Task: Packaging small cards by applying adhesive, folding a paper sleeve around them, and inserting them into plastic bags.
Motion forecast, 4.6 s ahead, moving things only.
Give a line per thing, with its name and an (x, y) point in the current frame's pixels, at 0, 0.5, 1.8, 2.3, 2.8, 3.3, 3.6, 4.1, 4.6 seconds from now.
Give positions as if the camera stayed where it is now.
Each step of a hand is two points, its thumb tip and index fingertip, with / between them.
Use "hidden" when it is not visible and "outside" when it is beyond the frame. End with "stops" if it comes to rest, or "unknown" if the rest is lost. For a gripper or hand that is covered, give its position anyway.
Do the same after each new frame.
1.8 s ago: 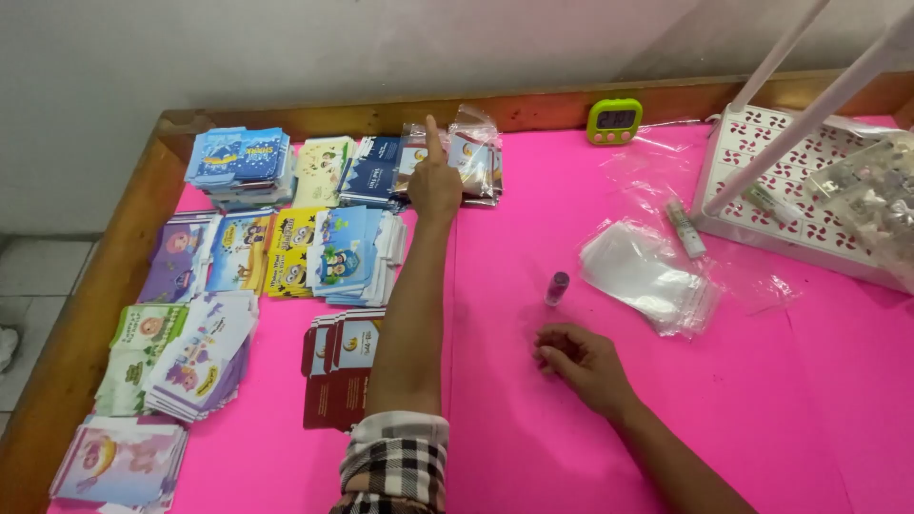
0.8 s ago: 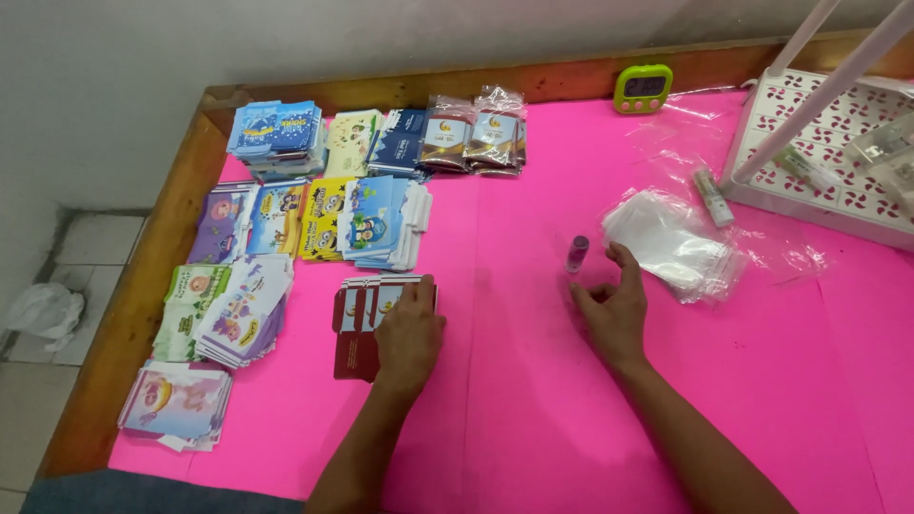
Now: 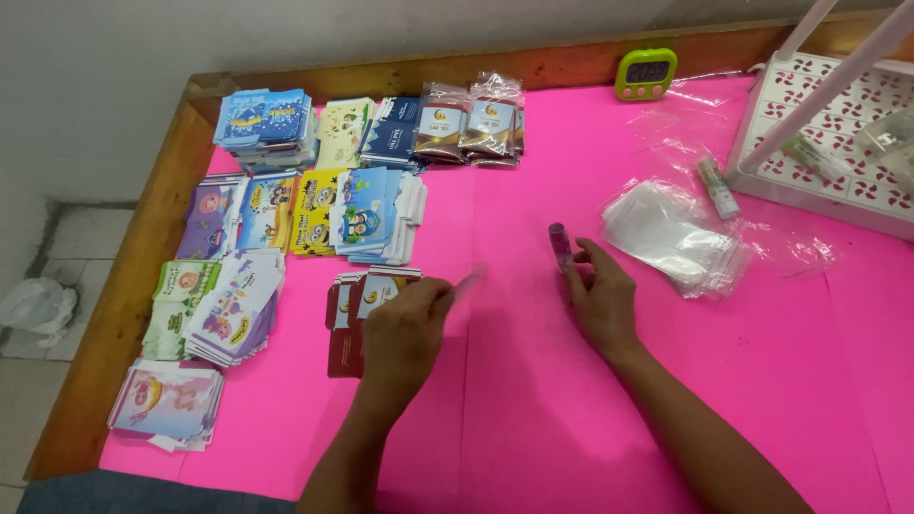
purple glue stick: (563, 250) (557, 249) (518, 276) (532, 274) (560, 273) (562, 279) (571, 288) (580, 327) (591, 289)
maroon paper sleeve with white inside: (454, 294) (528, 323) (515, 328) stops
left hand: (452, 296)/(450, 294) (529, 287)/(532, 271) (520, 321)/(516, 245) (520, 321)/(520, 248) (522, 324)/(524, 272) (521, 321)/(532, 275) (512, 317)/(538, 300) (511, 319)/(538, 301) (515, 319)/(523, 285)
right hand: (565, 262)/(576, 244) (565, 259)/(567, 247) (520, 288)/(510, 268) (540, 287)/(526, 267) (562, 277)/(554, 253) (564, 285)/(558, 258) (570, 301)/(559, 272) (586, 340)/(572, 326) (594, 300)/(593, 286)

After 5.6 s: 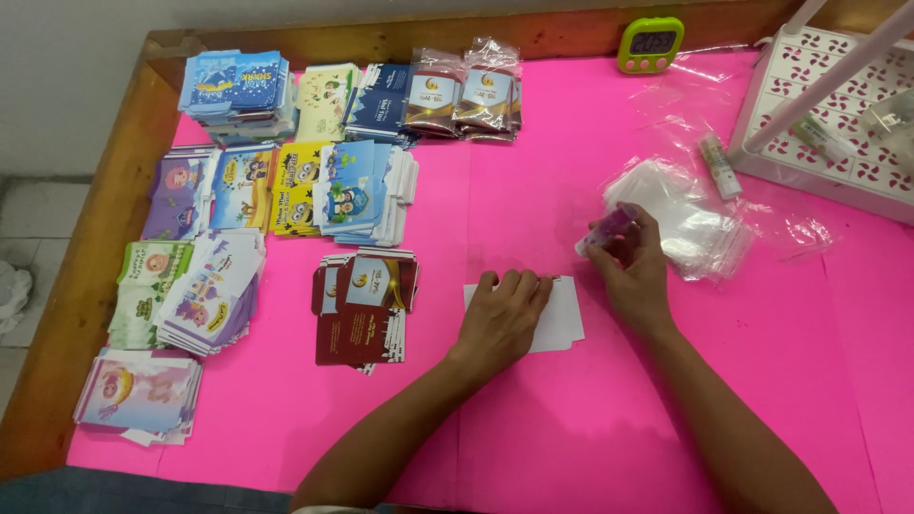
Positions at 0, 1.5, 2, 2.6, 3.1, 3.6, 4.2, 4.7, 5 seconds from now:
maroon paper sleeve with white inside: (540, 314) (533, 313) (536, 315) (535, 318) (537, 317) (538, 318) (535, 318) (534, 320) (518, 316)
left hand: (522, 304)/(542, 282) (535, 305)/(550, 282) (535, 297)/(551, 284) (543, 296)/(570, 270) (530, 292)/(560, 262) (534, 289)/(571, 272) (521, 289)/(557, 261) (516, 290)/(550, 261) (499, 292)/(521, 251)
right hand: (583, 249)/(619, 207) (600, 331)/(594, 291) (581, 321)/(574, 295) (570, 313)/(559, 302) (571, 308)/(563, 291) (571, 291)/(569, 284) (566, 327)/(559, 297) (560, 323)/(553, 291) (548, 329)/(540, 286)

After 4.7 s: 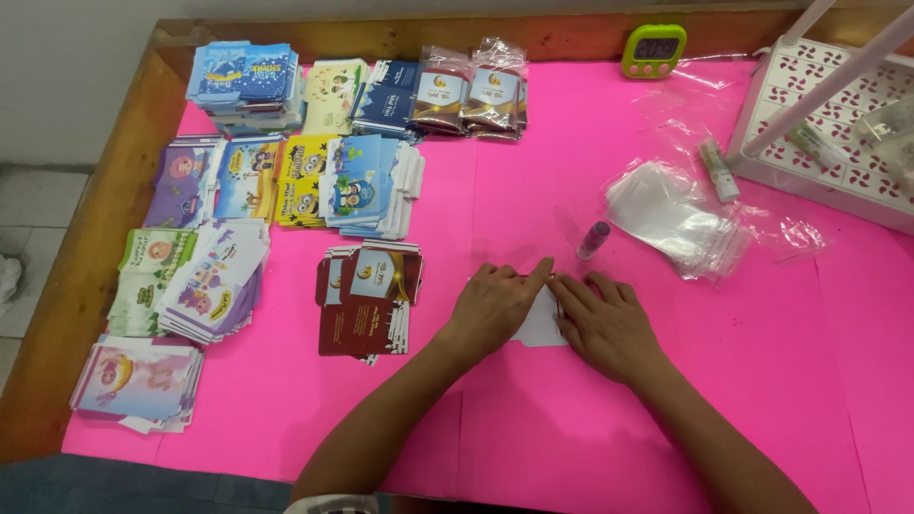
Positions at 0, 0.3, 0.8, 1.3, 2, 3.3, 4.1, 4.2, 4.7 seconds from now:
maroon paper sleeve with white inside: (536, 316) (519, 312) (517, 310) (547, 311) (544, 312) (545, 312) (565, 298) (570, 295) (554, 287)
left hand: (518, 286)/(552, 258) (501, 288)/(524, 247) (517, 283)/(499, 242) (534, 301)/(548, 247) (526, 275)/(538, 236) (536, 328)/(553, 252) (538, 271)/(540, 242) (544, 276)/(536, 238) (538, 288)/(542, 237)
right hand: (560, 319)/(554, 288) (548, 325)/(541, 283) (549, 322)/(534, 284) (583, 300)/(571, 261) (562, 311)/(556, 287) (558, 311)/(557, 278) (585, 295)/(589, 303) (589, 294)/(593, 302) (675, 257)/(681, 236)

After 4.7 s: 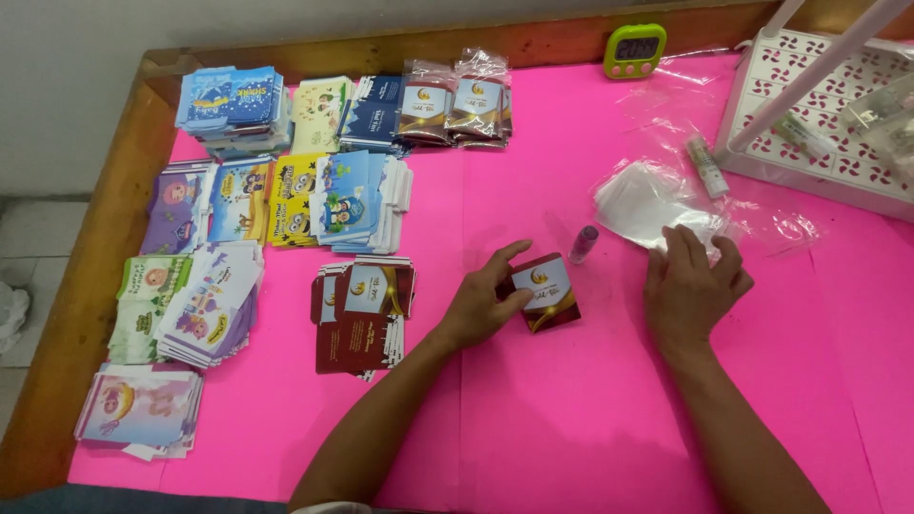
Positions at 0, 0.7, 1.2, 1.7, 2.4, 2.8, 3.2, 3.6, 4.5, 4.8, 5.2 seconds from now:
maroon paper sleeve with white inside: (544, 293) (546, 294) (539, 282) (533, 280) (497, 239) (501, 241) (513, 239) (530, 265) (530, 280) (529, 292) (521, 295)
clear plastic bag: (660, 214) (599, 257) (548, 299) (536, 330) (547, 313) (555, 319) (556, 321) (559, 324) (560, 331) (561, 336) (556, 337)
clear plastic bag: hidden (591, 259) (541, 302) (531, 337) (542, 323) (521, 331) (517, 344) stops
left hand: (528, 294)/(530, 243) (527, 296)/(542, 290) (528, 280)/(535, 278) (530, 290)/(524, 282) (488, 257)/(496, 242) (485, 258)/(498, 245) (492, 257)/(495, 235) (513, 273)/(514, 257) (511, 285)/(514, 249) (519, 286)/(526, 268) (516, 288)/(524, 274)
right hand: (666, 255)/(671, 234) (625, 275)/(616, 280) (565, 328)/(562, 322) (563, 317)/(578, 278) (579, 305)/(609, 247) (574, 316)/(582, 271) (567, 314)/(568, 290) (567, 313)/(565, 296) (566, 306)/(567, 283) (562, 311)/(561, 298) (556, 315)/(556, 300)

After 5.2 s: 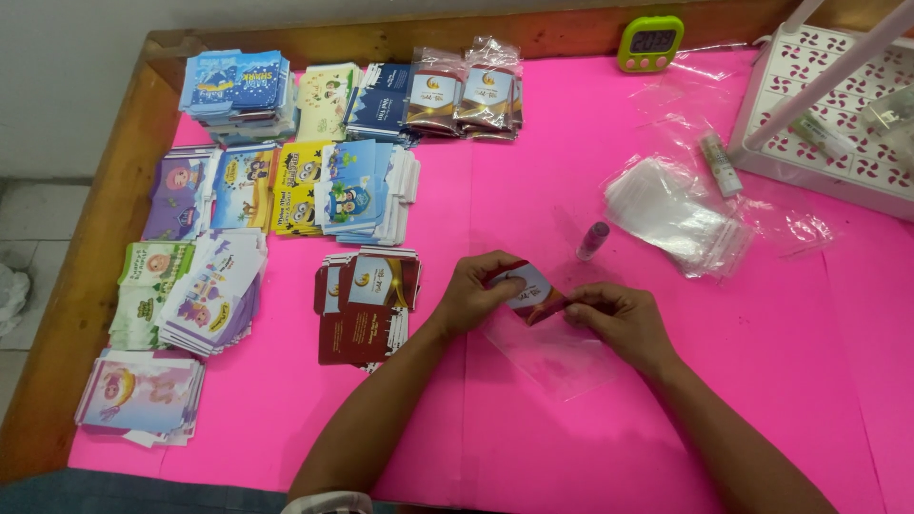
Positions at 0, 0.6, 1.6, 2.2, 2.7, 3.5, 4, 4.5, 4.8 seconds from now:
maroon paper sleeve with white inside: (528, 291) (552, 281) (553, 294) (556, 301) (559, 313) stops
clear plastic bag: (563, 334) (565, 317) (559, 309) stops
left hand: (524, 284)/(532, 270) (523, 271)/(533, 246) (527, 274)/(535, 254) (535, 280)/(538, 265) (539, 282)/(542, 275) (541, 297)/(544, 279) (543, 304)/(547, 289) (540, 299)/(544, 284) (540, 304)/(544, 254)
right hand: (564, 312)/(564, 297) (576, 299)/(585, 266) (571, 320)/(572, 268) (572, 325)/(570, 269) (562, 328)/(561, 275) (557, 331)/(550, 288) (555, 330)/(550, 292) (568, 313)/(567, 293) (573, 306)/(573, 294)

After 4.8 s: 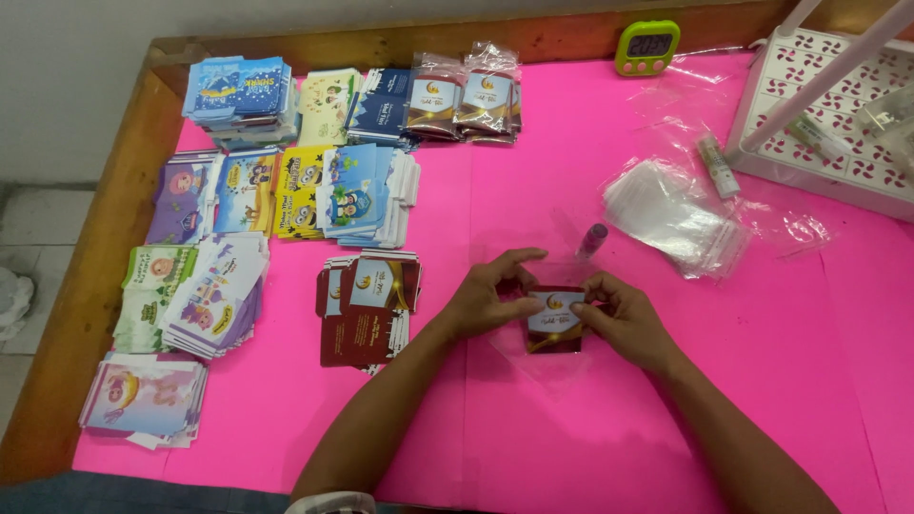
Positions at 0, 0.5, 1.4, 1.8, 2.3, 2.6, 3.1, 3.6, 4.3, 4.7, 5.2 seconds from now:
purple glue stick: (591, 241) (591, 241) (591, 241) (591, 241) (591, 241) (591, 241) (591, 241) (596, 248) (605, 251) (599, 258) (594, 261)
maroon paper sleeve with white inside: (554, 318) (547, 289) (447, 94) (463, 105) stops
clear plastic bag: (554, 311) (548, 280) (447, 86) (462, 97) (459, 105) stops
clear plastic bag: (534, 356) (534, 356) (534, 356) (534, 356) (546, 348) (559, 349) (609, 371) stops
maroon paper sleeve with white inside: (368, 310) (368, 310) (368, 310) (368, 310) (368, 310) (368, 310) (374, 308) (404, 292) (528, 296) (547, 317) (542, 325)
left hand: (539, 306)/(543, 257) (527, 290)/(523, 230) (419, 100)/(390, 46) (438, 111)/(430, 74) (522, 318)/(517, 273) (531, 279)/(532, 254) (438, 292)/(418, 257) (443, 275)/(446, 271) (524, 254)/(541, 220) (553, 277)/(575, 249) (540, 279)/(567, 244)
right hand: (572, 309)/(573, 297) (570, 309)/(573, 296) (573, 329)/(567, 304) (569, 332)/(566, 306) (554, 350)/(550, 319) (550, 338)/(551, 320) (576, 300)/(589, 295) (582, 266)/(616, 223) (619, 258)/(631, 240) (609, 266)/(628, 246) (606, 265)/(623, 246)

